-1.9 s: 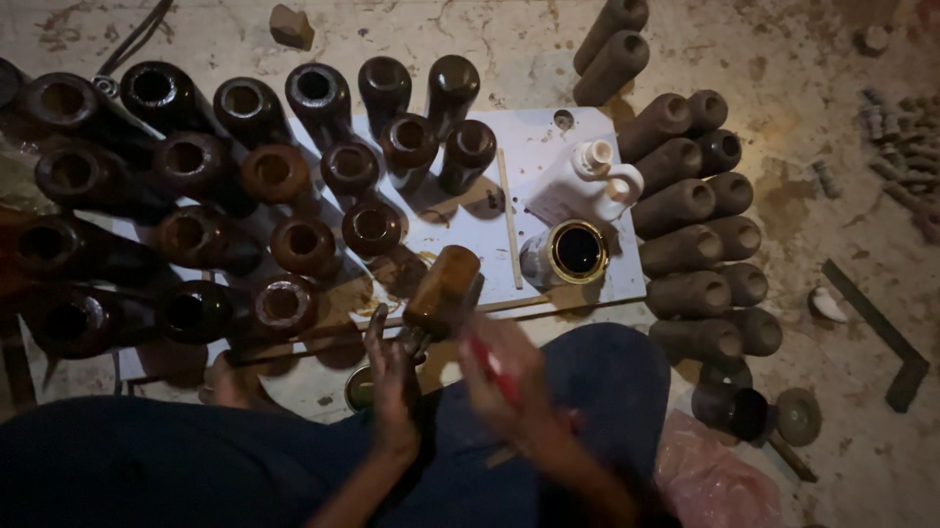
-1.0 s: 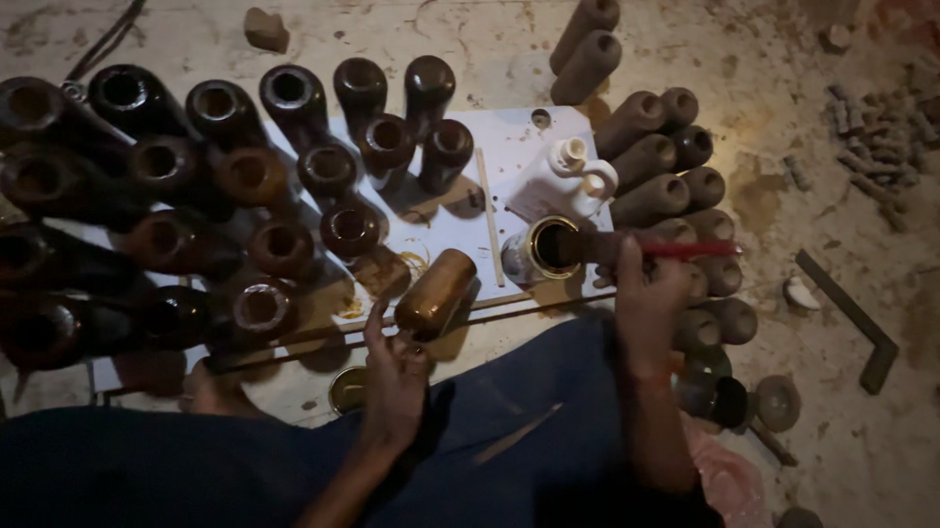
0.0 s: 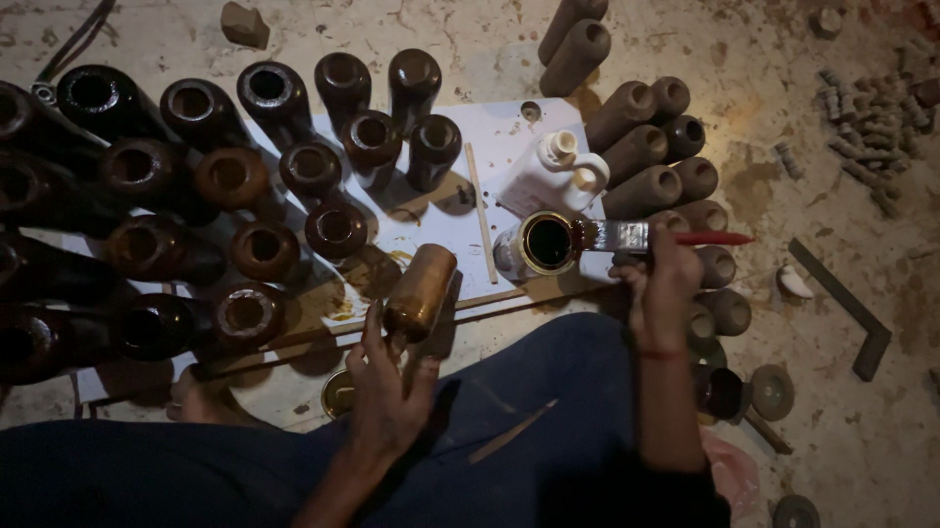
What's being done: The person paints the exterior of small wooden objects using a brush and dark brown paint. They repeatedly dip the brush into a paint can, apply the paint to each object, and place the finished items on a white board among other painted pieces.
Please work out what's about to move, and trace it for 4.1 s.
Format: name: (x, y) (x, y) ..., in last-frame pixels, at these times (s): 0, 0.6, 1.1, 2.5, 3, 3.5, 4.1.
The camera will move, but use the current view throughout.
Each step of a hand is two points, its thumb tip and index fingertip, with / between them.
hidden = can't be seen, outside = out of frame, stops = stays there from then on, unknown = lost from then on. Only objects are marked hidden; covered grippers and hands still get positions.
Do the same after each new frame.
red-handled paintbrush: (655, 236) (482, 366) (493, 349) (477, 335) (489, 370) (504, 329) (502, 270)
left hand: (430, 359)/(373, 306) (429, 372)/(379, 308) (429, 374)/(378, 306) (423, 374)/(374, 305) (417, 364)/(366, 302) (413, 365)/(354, 300) (414, 364)/(358, 298)
right hand: (663, 225)/(645, 231) (466, 350)/(459, 336) (474, 331)/(464, 318) (460, 321)/(455, 305) (474, 356)/(458, 339) (499, 328)/(483, 321) (490, 263)/(486, 249)

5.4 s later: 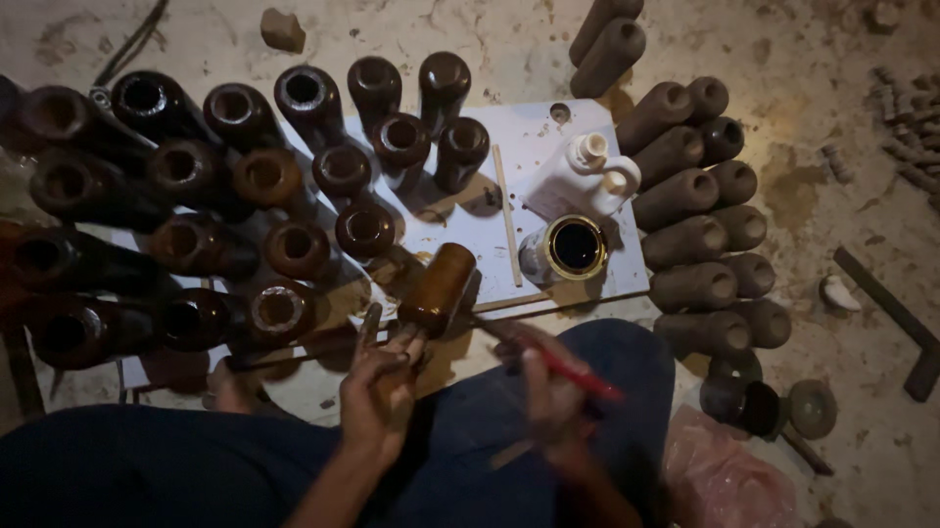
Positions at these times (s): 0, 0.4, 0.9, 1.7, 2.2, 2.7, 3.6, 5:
red-handled paintbrush: (546, 355) (590, 325) (628, 318) (636, 319) (631, 300) (662, 244) (643, 229) (479, 356)
brown cylindrical wooden piece: (438, 289) (457, 278) (490, 242) (491, 255) (462, 274) (454, 298) (446, 293) (440, 297)
left hand: (400, 357)/(376, 307) (483, 307)/(423, 240) (521, 211)/(491, 206) (515, 281)/(540, 231) (443, 275)/(386, 208) (399, 341)/(369, 296) (392, 337)/(373, 302) (387, 342)/(375, 312)
right hand: (531, 355)/(518, 332) (586, 320)/(573, 298) (630, 314)/(614, 293) (637, 312)/(618, 293) (640, 295)/(619, 282) (642, 241)/(635, 247) (629, 224)/(630, 232) (467, 346)/(465, 319)

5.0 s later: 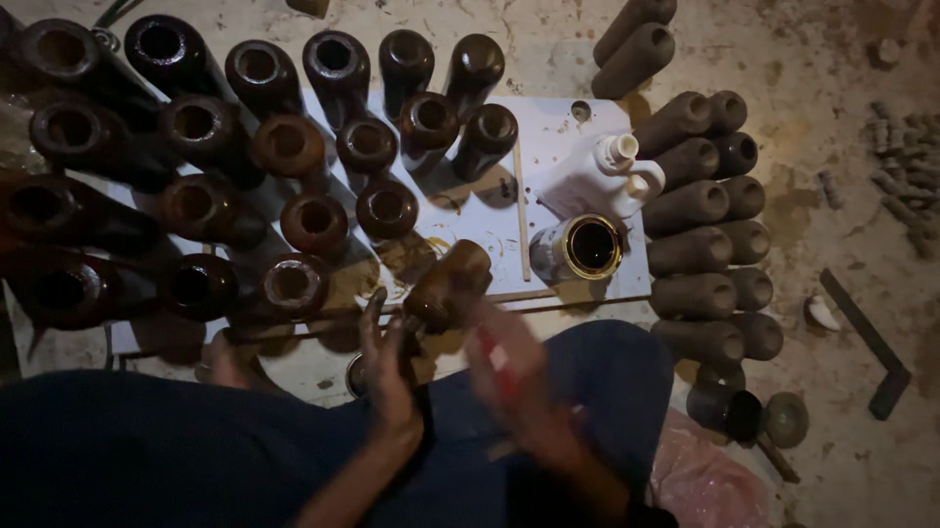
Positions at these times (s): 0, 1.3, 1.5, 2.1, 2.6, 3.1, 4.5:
red-handled paintbrush: (489, 348) (494, 385) (530, 348) (502, 279) (529, 371) (547, 292) (532, 319)
brown cylindrical wooden piece: (448, 285) (452, 288) (452, 287) (454, 302) (466, 295) (456, 297) (455, 299)
left hand: (393, 326)/(380, 295) (406, 328)/(385, 291) (398, 320)/(377, 288) (443, 335)/(414, 285) (431, 329)/(404, 281) (414, 320)/(390, 281) (397, 316)/(378, 286)
right hand: (477, 337)/(478, 309) (474, 367)/(471, 348) (511, 344)/(502, 322) (488, 284)/(482, 278) (515, 368)/(507, 353) (528, 289)/(523, 279) (517, 317)/(518, 294)

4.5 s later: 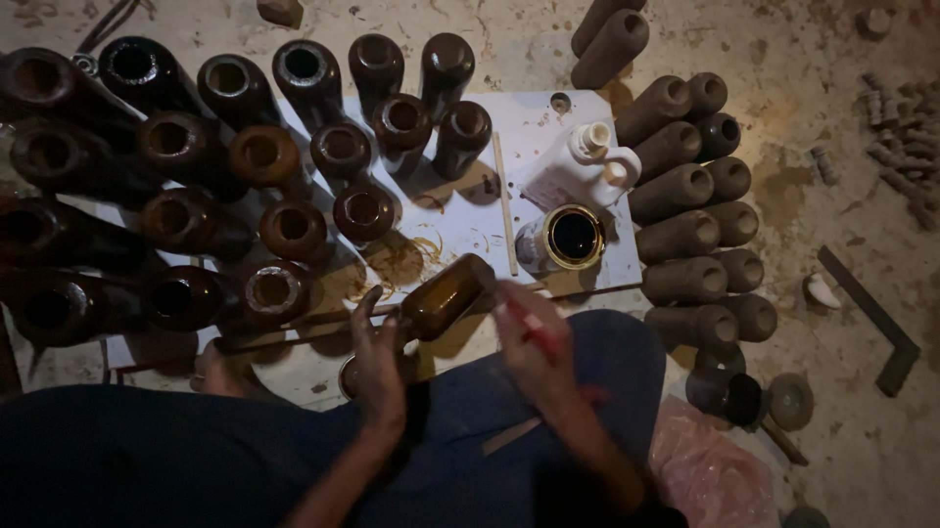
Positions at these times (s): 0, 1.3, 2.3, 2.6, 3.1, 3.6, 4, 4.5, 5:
red-handled paintbrush: (519, 311) (484, 370) (582, 305) (682, 263) (657, 241) (631, 229) (665, 240) (655, 252) (647, 249)
brown cylindrical wooden piece: (444, 296) (453, 291) (439, 288) (449, 294) (464, 290) (432, 286) (432, 291) (467, 256) (484, 266)
left hand: (385, 316)/(368, 288) (410, 325)/(384, 279) (356, 316)/(368, 295) (350, 317)/(378, 302) (371, 343)/(390, 342) (350, 335)/(369, 339) (401, 289)/(419, 285) (484, 248)/(449, 183) (513, 278)/(498, 191)
right hand: (503, 310)/(504, 288) (465, 360)/(454, 330) (562, 301)/(555, 294) (660, 254)/(650, 250) (637, 233)/(635, 225) (612, 225)/(617, 221) (664, 225)/(645, 239) (660, 234)/(639, 238) (651, 233)/(626, 241)

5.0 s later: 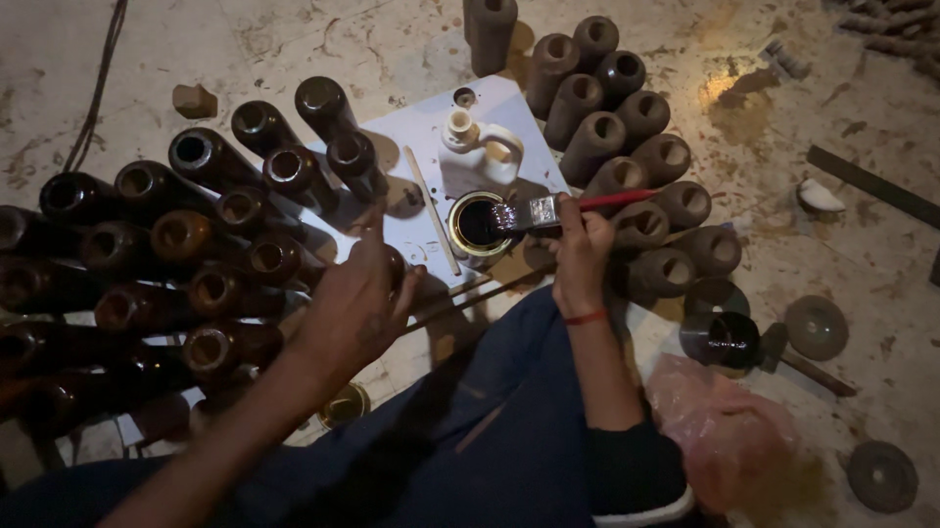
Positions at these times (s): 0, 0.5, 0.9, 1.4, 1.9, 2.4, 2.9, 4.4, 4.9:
red-handled paintbrush: (570, 207) (560, 215) (460, 283) (421, 299) (426, 346) (424, 315) (442, 301) (407, 388) (401, 368)
brown cylindrical wooden piece: (386, 271) (366, 306) (363, 317) (367, 317) (369, 317) (370, 319) (366, 318) (370, 311) (372, 313)
left hand: (420, 275)/(377, 198) (379, 353)/(310, 282) (378, 384)/(306, 337) (379, 385)/(310, 338) (376, 387)/(314, 340) (375, 386)/(314, 341) (363, 389)/(298, 339) (360, 380)/(307, 321) (360, 386)/(305, 320)
right hand: (567, 189)/(547, 205) (557, 198)/(550, 222) (445, 288)/(438, 271) (403, 304)/(398, 290) (399, 329)/(395, 306) (406, 314)/(407, 300) (426, 315)/(420, 305) (396, 381)/(374, 358) (393, 370)/(365, 348)

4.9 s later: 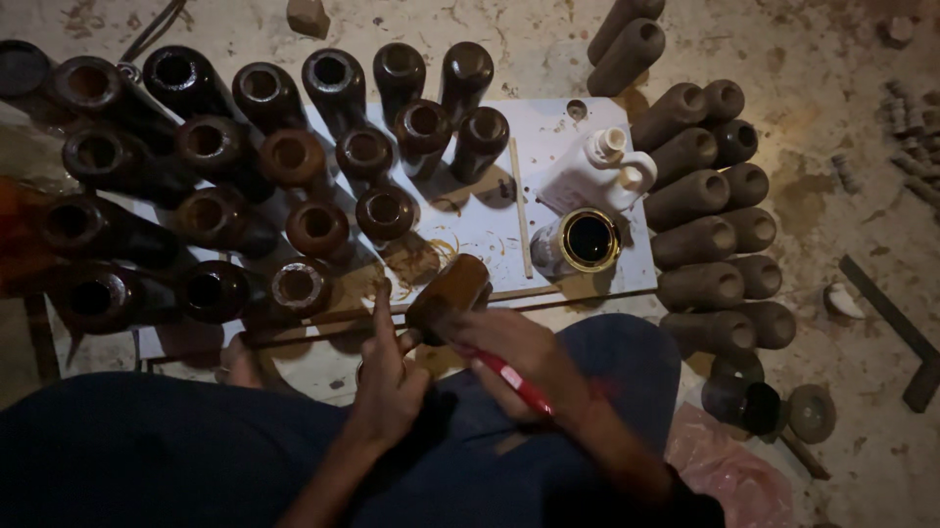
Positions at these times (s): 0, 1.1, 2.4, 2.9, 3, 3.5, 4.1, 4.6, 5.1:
red-handled paintbrush: (492, 364) (506, 324) (531, 307) (524, 297) (498, 306) (489, 320) (510, 255) (545, 258) (527, 290)
brown cylindrical wooden piece: (448, 296) (451, 302) (428, 291) (438, 298) (439, 301) (446, 307) (456, 305) (446, 301) (440, 295)
left hand: (419, 366)/(377, 284) (405, 346)/(380, 290) (331, 333)/(364, 316) (379, 352)/(376, 310) (399, 362)/(379, 308) (450, 389)/(393, 309) (474, 389)/(426, 311) (449, 373)/(384, 296) (359, 323)/(377, 298)
right hand: (480, 363)/(462, 335) (491, 334)/(476, 317) (517, 309)/(513, 288) (504, 298)/(498, 286) (485, 308)/(481, 292) (476, 316)/(470, 306) (481, 261)/(476, 264) (528, 259)/(520, 262) (515, 298)/(506, 315)

